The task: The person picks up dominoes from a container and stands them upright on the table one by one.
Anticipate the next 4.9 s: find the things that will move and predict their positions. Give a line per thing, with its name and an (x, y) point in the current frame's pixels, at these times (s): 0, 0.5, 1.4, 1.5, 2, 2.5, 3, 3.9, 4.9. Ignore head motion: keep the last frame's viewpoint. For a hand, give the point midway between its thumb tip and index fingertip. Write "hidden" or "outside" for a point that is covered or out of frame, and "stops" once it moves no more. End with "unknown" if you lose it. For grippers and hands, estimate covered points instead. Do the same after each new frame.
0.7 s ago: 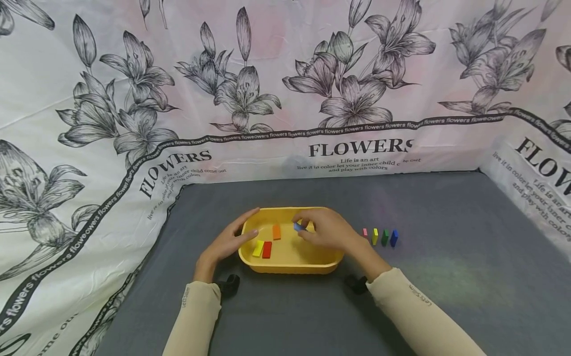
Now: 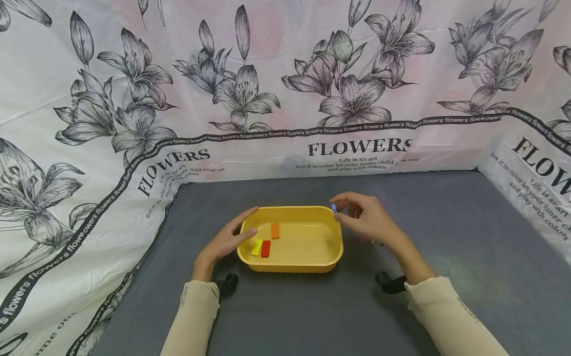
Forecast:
light blue domino: (335, 210) (383, 201) (407, 229) (406, 231) (404, 237) (404, 237) (404, 237) hidden (403, 237)
right hand: (336, 210) (383, 203) (407, 228) (407, 230) (405, 235) (405, 236) (404, 235) (355, 218) (295, 232)

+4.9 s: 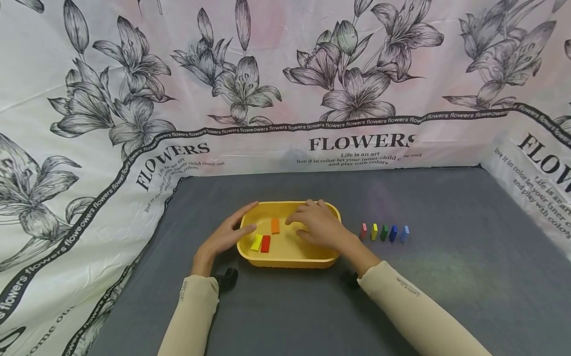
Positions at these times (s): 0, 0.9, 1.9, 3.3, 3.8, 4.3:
orange domino: (275, 225) (275, 230) (282, 233) (301, 215) (346, 203) (387, 201)
right hand: (296, 228) (277, 228) (284, 234) (305, 218) (347, 207) (387, 203)

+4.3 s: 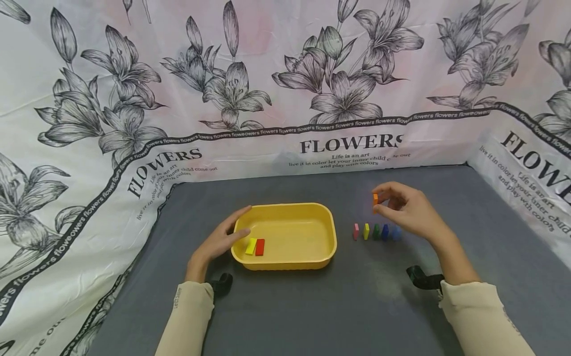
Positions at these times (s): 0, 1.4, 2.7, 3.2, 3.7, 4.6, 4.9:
orange domino: (376, 200) (404, 232) stops
right hand: (376, 202) (407, 232) (390, 218) (358, 214) (320, 223) (282, 239) (272, 243)

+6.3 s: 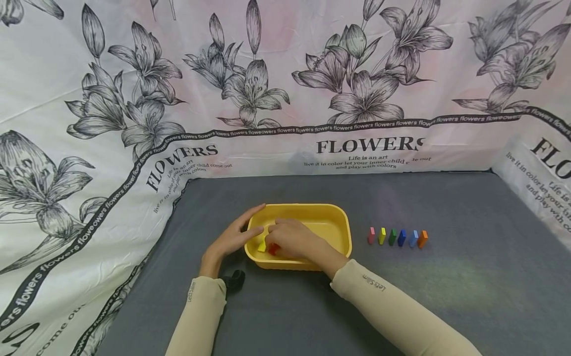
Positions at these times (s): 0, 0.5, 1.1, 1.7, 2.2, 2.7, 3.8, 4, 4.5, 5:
red domino: (273, 249) (273, 251) (284, 244) (303, 226) (334, 214) (363, 210) (437, 229) (435, 235) (433, 239) (432, 239)
right hand: (275, 250) (275, 251) (283, 246) (304, 227) (334, 218) (363, 212) (436, 228) (434, 233) (432, 239) (432, 238)

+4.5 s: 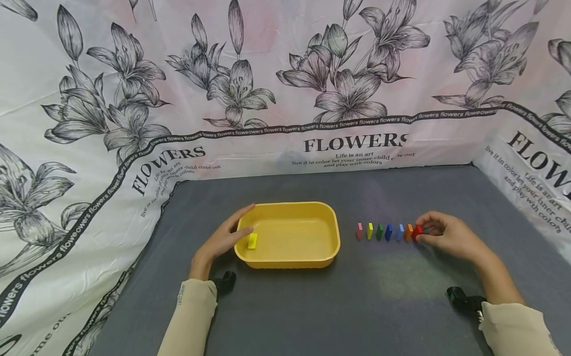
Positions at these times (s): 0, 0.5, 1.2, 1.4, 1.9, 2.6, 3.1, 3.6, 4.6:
right hand: (417, 232) (417, 231) (391, 212) (368, 212) (320, 225) (295, 235) (277, 236) (262, 243) (260, 245)

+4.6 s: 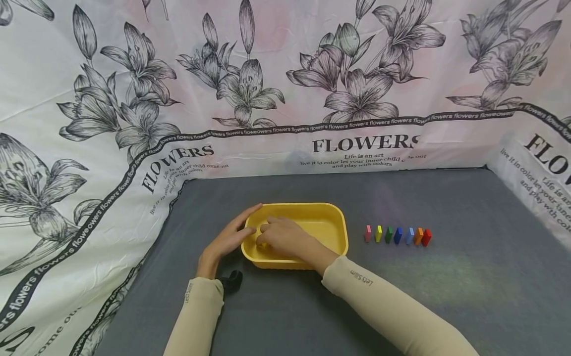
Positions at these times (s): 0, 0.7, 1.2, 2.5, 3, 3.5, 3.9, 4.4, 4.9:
yellow domino: (260, 243) (263, 247) (276, 235) (341, 207) (383, 203) (416, 212) (439, 217) (441, 234) (439, 238)
right hand: (267, 245) (267, 246) (277, 238) (343, 208) (384, 202) (417, 209) (443, 217) (443, 231) (441, 235)

